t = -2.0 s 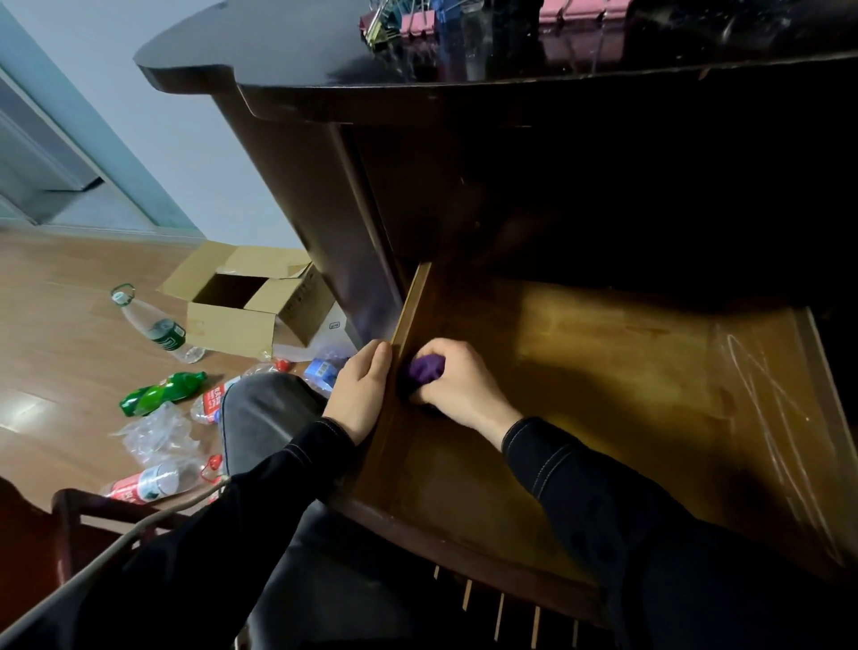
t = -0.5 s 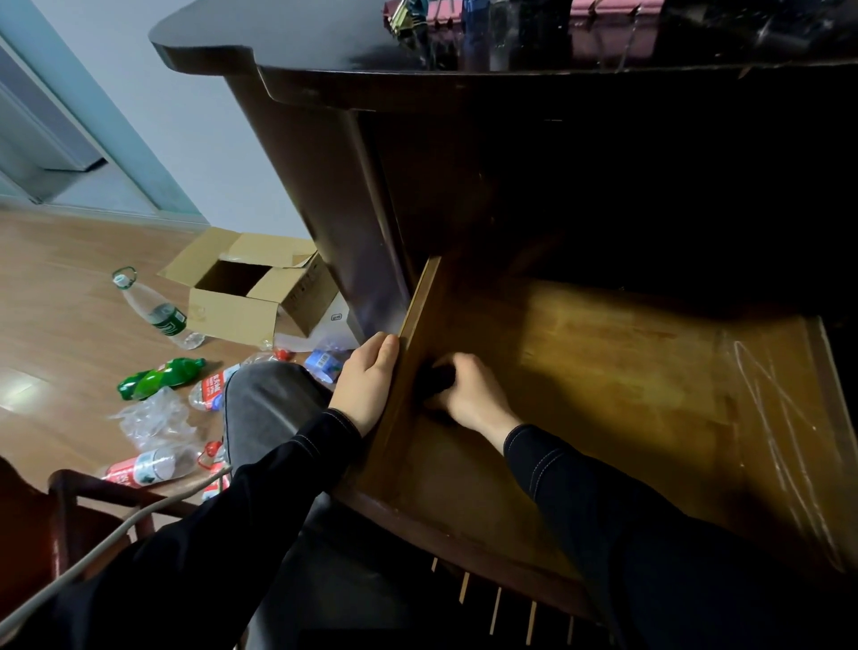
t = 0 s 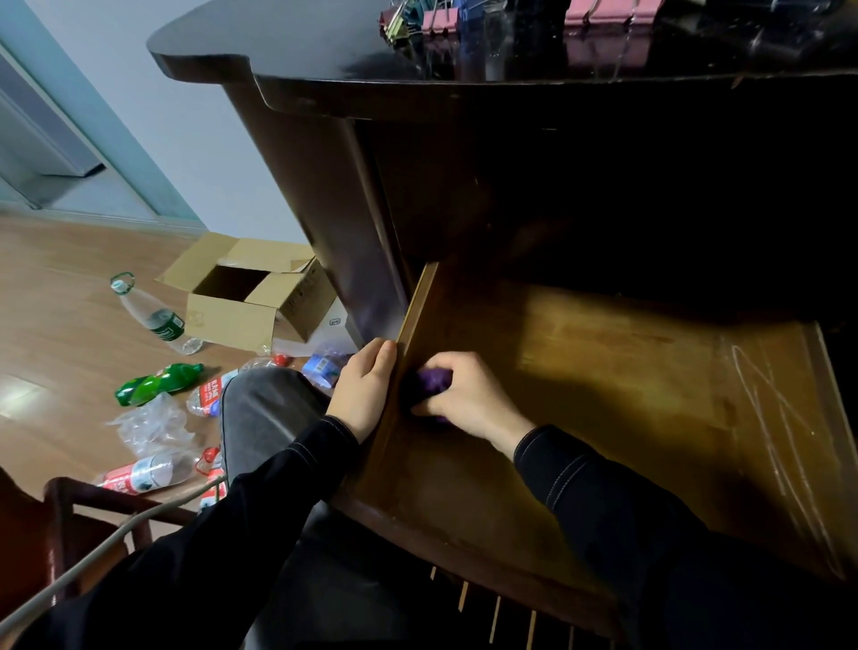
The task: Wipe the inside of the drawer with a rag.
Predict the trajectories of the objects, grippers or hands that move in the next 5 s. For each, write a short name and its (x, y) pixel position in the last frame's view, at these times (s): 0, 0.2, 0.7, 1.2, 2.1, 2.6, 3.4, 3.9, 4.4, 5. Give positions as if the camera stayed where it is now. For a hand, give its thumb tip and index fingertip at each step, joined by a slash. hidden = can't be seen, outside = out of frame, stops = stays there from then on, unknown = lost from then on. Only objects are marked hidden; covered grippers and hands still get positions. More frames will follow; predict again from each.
purple rag: (432, 385) (423, 414) (431, 388) (420, 380) (421, 411) (424, 414) (410, 424) (409, 435) (397, 473) (402, 465)
right hand: (411, 410)/(414, 385) (413, 435)/(414, 400) (412, 411)/(412, 385) (401, 403)/(407, 371) (404, 436)/(405, 405) (415, 429)/(421, 401) (389, 452)/(399, 421) (391, 464)/(401, 425) (390, 500)/(391, 463) (372, 497)/(385, 477)

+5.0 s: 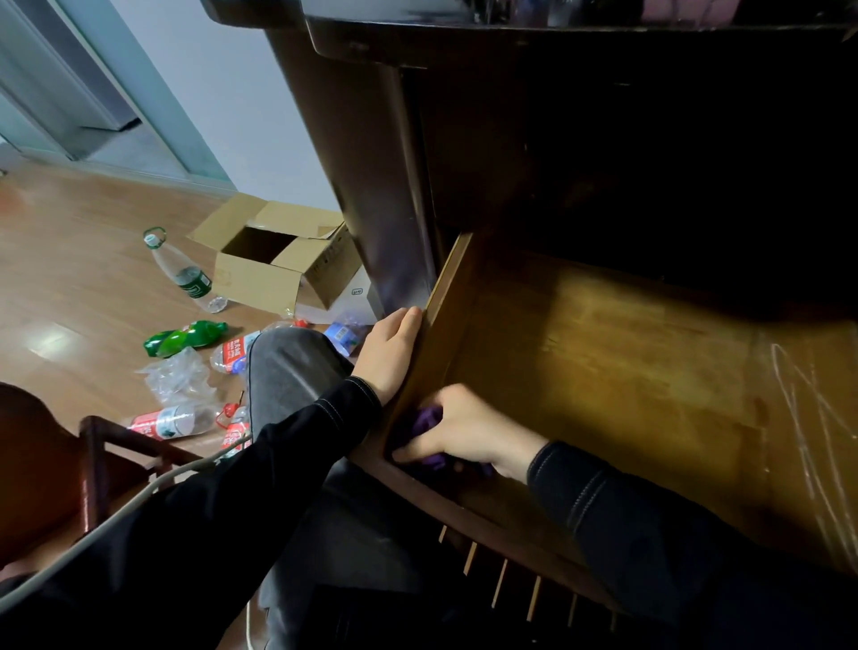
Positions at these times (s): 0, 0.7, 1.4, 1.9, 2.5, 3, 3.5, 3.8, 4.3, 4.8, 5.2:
purple rag: (422, 432) (422, 434) (452, 367) (432, 413) (457, 367) (613, 388) (653, 393) (673, 367) (749, 314) (763, 365) (755, 315)
left hand: (417, 303)/(434, 324) (416, 303)/(433, 324) (417, 305)/(429, 323) (416, 304)/(428, 328) (417, 306)/(424, 328) (513, 313)/(522, 306) (668, 372)/(665, 380) (695, 371)/(675, 343) (736, 303)/(719, 287) (722, 382)/(755, 355) (725, 312)/(725, 311)
right hand: (392, 458)/(405, 441) (389, 459)/(401, 423) (453, 377)/(458, 352) (445, 423)/(440, 385) (456, 380)/(469, 353) (577, 365)/(602, 367) (778, 372)/(769, 359) (845, 386)/(829, 365) (853, 382)/(826, 377) (854, 386)/(822, 386) (844, 383)/(816, 386)

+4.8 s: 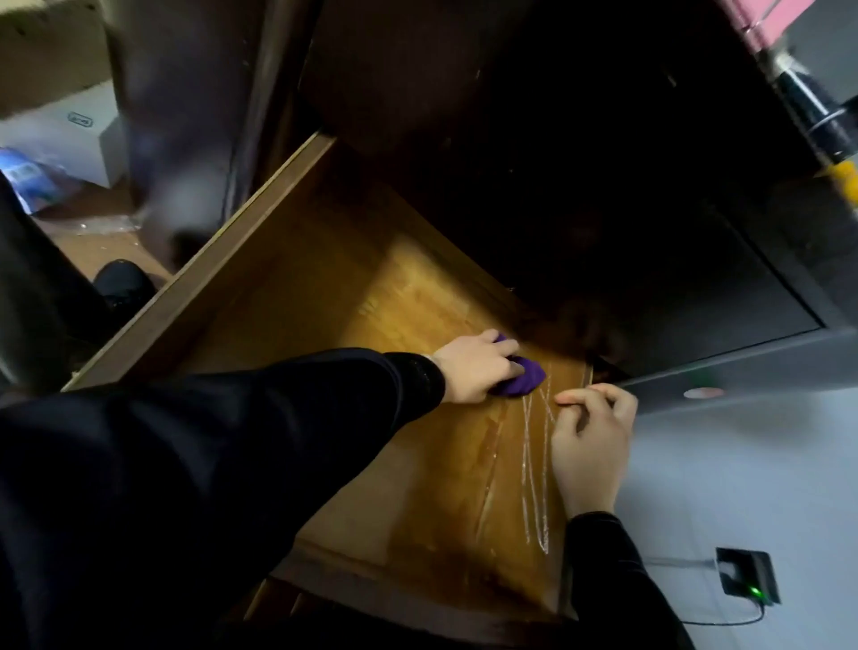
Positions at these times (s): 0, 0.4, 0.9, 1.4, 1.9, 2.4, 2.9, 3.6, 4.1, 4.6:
purple rag: (520, 375) (526, 334) (512, 336) (504, 418) (526, 346) (520, 361) (509, 399) (507, 427) (499, 459) (513, 403)
left hand: (491, 381)/(517, 366) (509, 325)/(508, 323) (512, 341)/(499, 334) (485, 423)/(490, 419) (521, 343)/(514, 338) (513, 366)/(506, 353) (500, 401)/(496, 389) (500, 432)/(508, 407) (483, 467)/(484, 458) (505, 406)/(500, 400)
right hand: (573, 408)/(557, 403) (569, 405)/(554, 403) (571, 407)/(556, 404) (567, 407)/(554, 404) (565, 406)/(553, 402) (564, 406)/(557, 402) (563, 407)/(556, 403) (577, 405)/(569, 393) (588, 400)/(578, 385) (586, 400)/(575, 388)

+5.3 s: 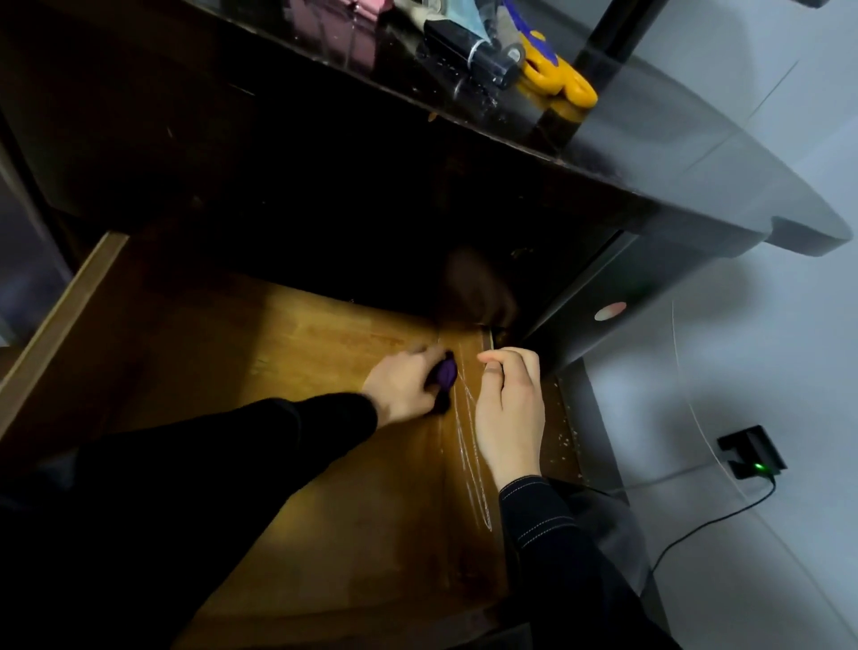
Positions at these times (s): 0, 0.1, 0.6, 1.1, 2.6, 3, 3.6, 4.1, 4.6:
purple rag: (442, 377) (443, 437) (446, 347) (445, 434) (466, 350) (472, 428) (458, 499) (444, 405) (440, 404)
left hand: (436, 392)/(442, 365) (436, 451)/(443, 427) (439, 357)/(441, 339) (436, 447)/(447, 419) (468, 348)/(472, 346) (469, 435)/(488, 410) (459, 511)/(476, 496) (445, 420)/(443, 396) (431, 408)/(445, 395)
right hand: (494, 362)/(479, 357) (496, 362)/(480, 358) (505, 360)/(488, 351) (510, 361)/(499, 351) (519, 368)/(503, 359) (526, 365)/(498, 365) (510, 377)/(493, 371) (503, 390)/(492, 372) (505, 390)/(493, 374)

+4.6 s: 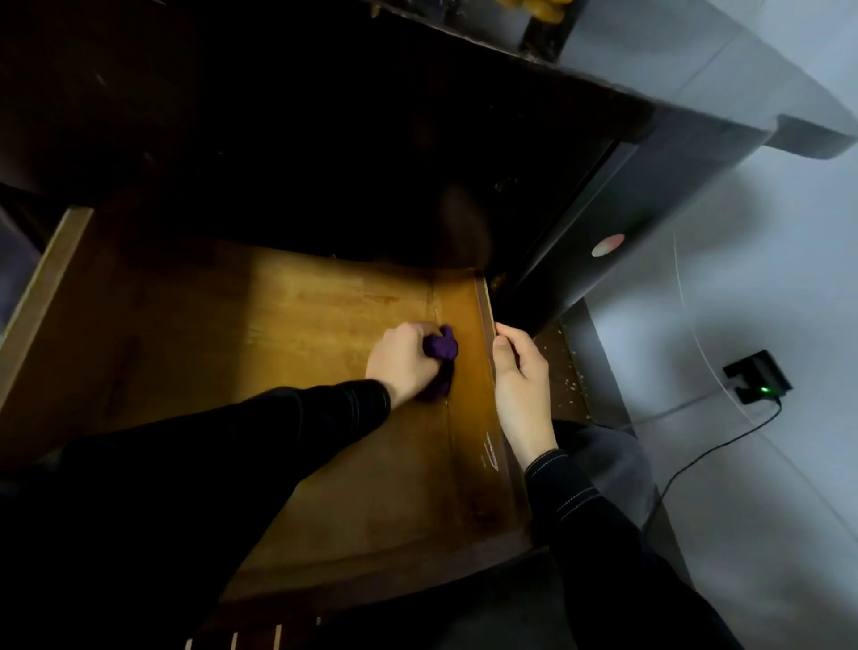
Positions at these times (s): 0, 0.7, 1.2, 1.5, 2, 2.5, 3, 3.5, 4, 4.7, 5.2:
purple rag: (440, 357) (447, 380) (463, 491) (489, 490) (481, 483) (479, 447) (417, 342) (439, 392) (446, 475) (456, 332) outside
left hand: (431, 362)/(444, 347) (447, 391)/(440, 360) (460, 520)/(455, 502) (491, 518)/(488, 500) (485, 508)/(479, 495) (484, 472)/(472, 466) (425, 365)/(432, 351) (427, 416)/(446, 397) (422, 519)/(451, 505) (470, 293)/(469, 270) outside
right hand: (503, 335)/(490, 321) (502, 335)/(490, 324) (504, 337)/(490, 324) (504, 338)/(487, 328) (510, 336)/(483, 338) (508, 337)/(482, 340) (509, 334)/(485, 336) (507, 334)/(484, 338) (506, 334)/(486, 335) (483, 319)/(491, 242) outside

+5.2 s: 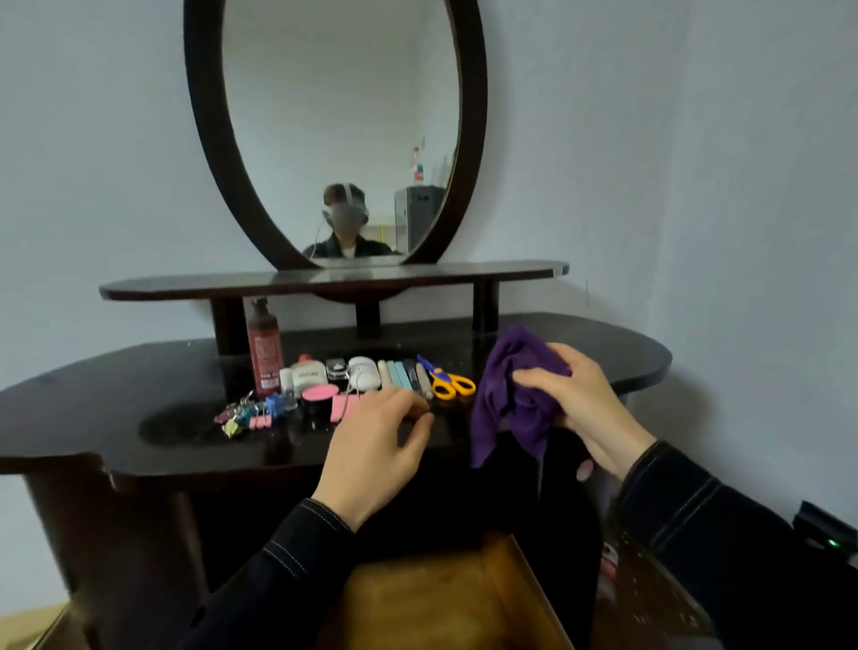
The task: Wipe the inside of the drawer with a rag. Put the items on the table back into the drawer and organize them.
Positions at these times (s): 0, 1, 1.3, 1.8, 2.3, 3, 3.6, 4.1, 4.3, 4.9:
purple rag: (515, 395) (526, 363) (526, 363) (526, 363) (526, 363) (526, 363) (526, 363) hidden hidden hidden
dark red pump bottle: (265, 352) (265, 352) (265, 352) (245, 332) (205, 334) (202, 337) (266, 581) outside outside outside
white bottle with red cap: (307, 374) (307, 374) (307, 374) (307, 374) (307, 374) (296, 342) (336, 539) outside outside outside
left hand: (430, 417)/(428, 416) (340, 369)/(347, 359) (261, 326)/(232, 311) (269, 337)/(248, 320) (229, 327)/(195, 317) (226, 329)/(200, 326) (280, 549)/(283, 520) outside outside outside
right hand: (512, 374)/(521, 352) (396, 348)/(399, 338) (394, 350)/(393, 354) (390, 350)/(386, 354) (294, 347)/(304, 326) (279, 345)/(293, 305) (306, 555)/(312, 483) outside/(364, 642) outside/(371, 645) outside

